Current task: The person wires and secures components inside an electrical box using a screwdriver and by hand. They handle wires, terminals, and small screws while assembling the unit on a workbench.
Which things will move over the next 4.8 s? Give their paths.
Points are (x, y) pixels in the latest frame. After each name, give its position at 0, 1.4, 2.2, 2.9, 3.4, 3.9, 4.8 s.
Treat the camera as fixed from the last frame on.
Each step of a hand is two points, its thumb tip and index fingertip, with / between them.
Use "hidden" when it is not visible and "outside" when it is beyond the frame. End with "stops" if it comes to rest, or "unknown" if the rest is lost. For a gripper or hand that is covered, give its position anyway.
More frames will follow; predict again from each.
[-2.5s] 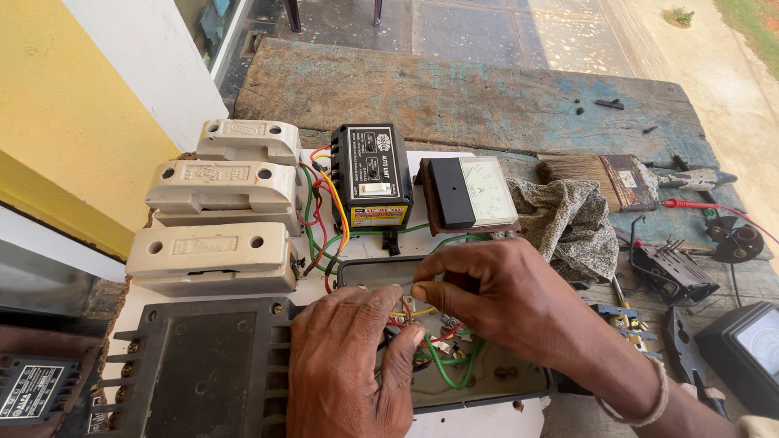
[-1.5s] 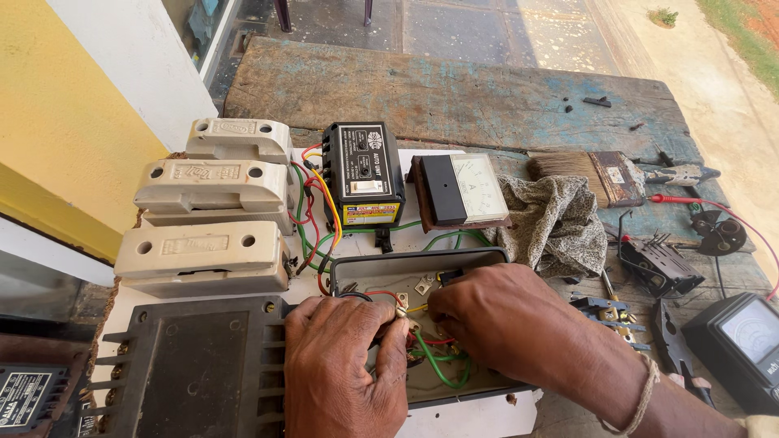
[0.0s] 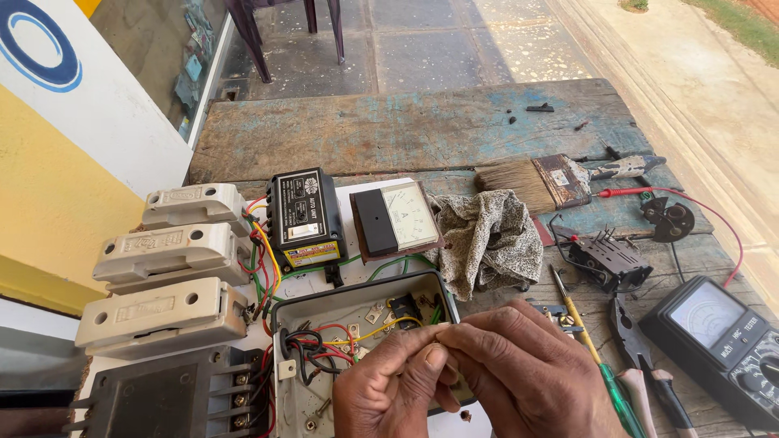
small brass terminal screw: hidden (463, 353) (517, 369) (637, 356) (594, 323) (578, 318) (580, 319)
left hand: (436, 347)/(450, 329) (462, 360)/(447, 333) (510, 374)/(508, 365) (615, 386)/(606, 344) (592, 393)/(561, 298) (596, 385)/(559, 296) (587, 387)/(562, 295)
right hand: (453, 360)/(446, 329) (483, 364)/(464, 346) (537, 362)/(513, 356) (672, 358)/(645, 366) (609, 321)/(597, 335) (593, 320)/(591, 336) (593, 332)/(589, 316)

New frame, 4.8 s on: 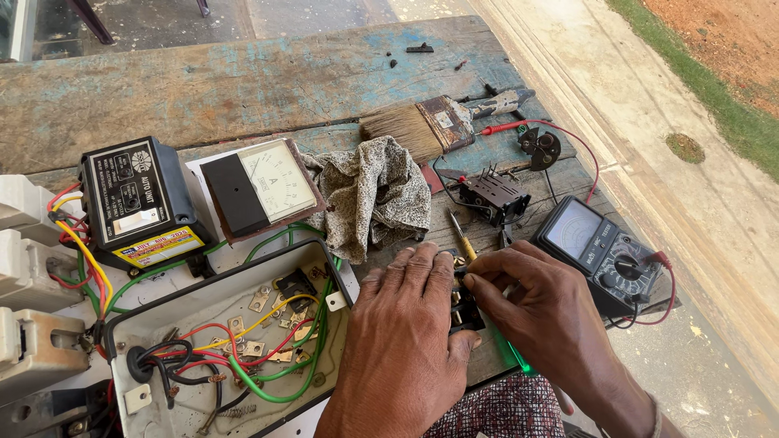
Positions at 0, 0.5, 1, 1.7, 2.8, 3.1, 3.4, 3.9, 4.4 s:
left hand: (470, 342)/(441, 252) (470, 342)/(442, 249) (471, 341)/(442, 251) (468, 342)/(439, 252) (464, 340)/(437, 251) (466, 342)/(435, 255) (465, 344)/(434, 258) (467, 341)/(429, 254) (162, 393)/(154, 341)
right hand: (473, 284)/(470, 268) (462, 279)/(474, 271) (462, 280)/(479, 276) (462, 277)/(479, 278) (460, 277)/(473, 271) (461, 275)/(470, 269) (461, 271)/(479, 271) (467, 263)/(487, 273) (404, 304)/(415, 289)

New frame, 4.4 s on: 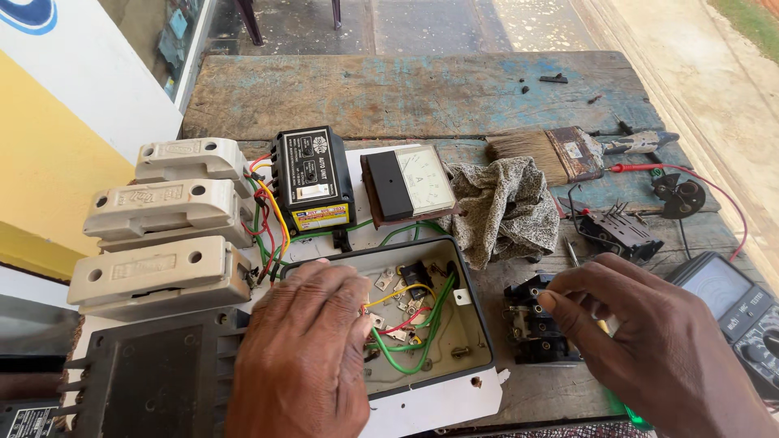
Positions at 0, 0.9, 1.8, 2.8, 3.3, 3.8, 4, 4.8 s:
flat metal contact plate: hidden hidden hidden hidden (472, 308) (489, 361) (507, 365) (582, 419)
left hand: (364, 324)/(365, 282) (344, 363)/(336, 346) (344, 363)/(337, 349) (348, 363)/(341, 341) (379, 357)/(355, 312) (463, 361)/(460, 339) (500, 370)/(489, 339) (561, 431)/(553, 412)
right hand: (553, 305)/(559, 295) (391, 292)/(376, 273) (392, 300)/(382, 286) (376, 301)/(387, 292) (487, 298)/(480, 296) (512, 374)/(501, 357) (521, 379)/(508, 366) (599, 408)/(591, 407)

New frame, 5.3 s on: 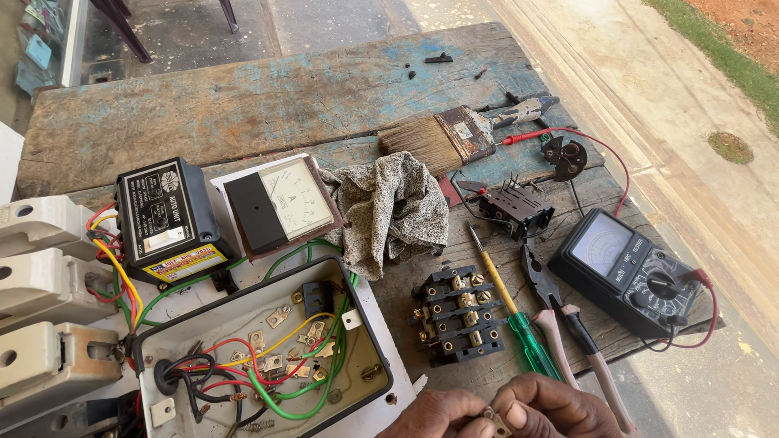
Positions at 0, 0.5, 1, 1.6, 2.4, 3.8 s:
flat metal contact plate: (497, 421) (493, 398) (505, 313) (497, 311) stops
left hand: (510, 430)/(506, 429) (476, 396)/(470, 393) (489, 370)/(486, 352) (486, 368)/(483, 349) stops
right hand: (513, 410)/(501, 411) (515, 406)/(506, 403) (520, 309)/(519, 330) (510, 313)/(519, 324) (508, 309)/(524, 324) (543, 319)/(521, 300)

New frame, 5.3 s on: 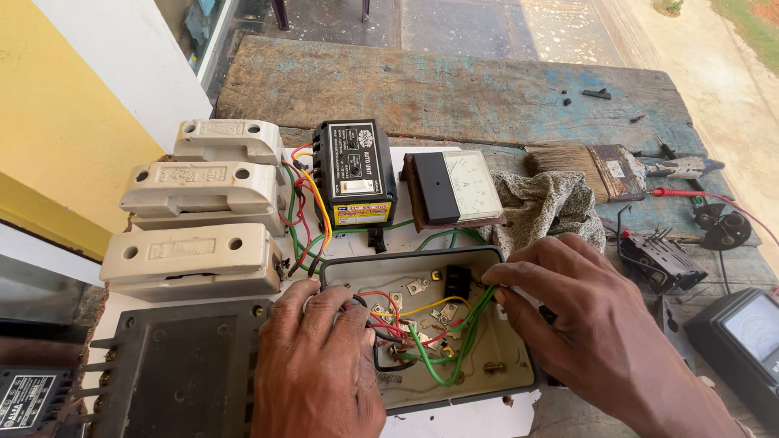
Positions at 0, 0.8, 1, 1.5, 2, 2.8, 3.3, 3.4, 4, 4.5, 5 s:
small brass screw with round washer: hidden hidden hidden hidden hidden hidden hidden hidden hidden (467, 289) (572, 335)
small black plastic block: (458, 281) (458, 281) (449, 285) (439, 307) (439, 307) (439, 307) (439, 307) (439, 307) (439, 307) (439, 307) hidden
left hand: (367, 342)/(361, 314) (357, 350)/(362, 309) (362, 345)/(363, 307) (360, 351)/(361, 312) (360, 353)/(368, 307) (363, 360)/(372, 316) (364, 360)/(371, 317) (365, 358)/(373, 317) (366, 360)/(371, 320) (394, 354)/(396, 323) (498, 377)/(492, 368)
right hand: (510, 301)/(500, 278) (476, 309)/(460, 276) (456, 311)/(453, 274) (507, 285)/(491, 261) (445, 294)/(441, 282) (451, 302)/(436, 281) (449, 304)/(439, 282) (451, 297)/(449, 287) (443, 305)/(429, 286) (469, 300)/(469, 289) (585, 344)/(581, 323)

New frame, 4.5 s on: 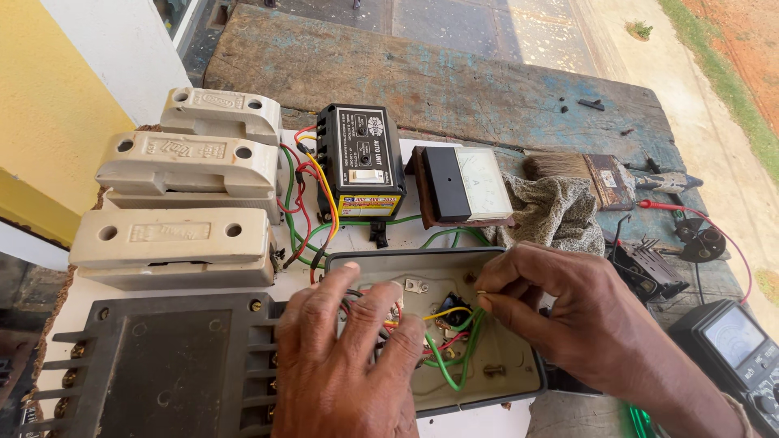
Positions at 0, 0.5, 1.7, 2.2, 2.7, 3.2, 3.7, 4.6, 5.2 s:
small brass screw with round washer: (482, 293) (581, 343) (611, 368) (579, 382) (564, 390) (578, 375) (583, 369) (572, 370) (624, 356)
left hand: (407, 360)/(411, 327) (505, 383)/(497, 373) (504, 354)/(490, 348) (492, 355)/(494, 347) (498, 355)/(490, 353) (481, 367)/(484, 360) (477, 371)/(486, 366) (492, 367)/(484, 362) (637, 360)/(633, 346)
right hand: (485, 304)/(483, 293) (594, 352)/(590, 331) (630, 384)/(616, 356) (600, 388)/(588, 371) (582, 406)/(575, 381) (594, 388)/(584, 366) (597, 368)/(582, 354) (586, 381)/(575, 354) (616, 385)/(597, 353)

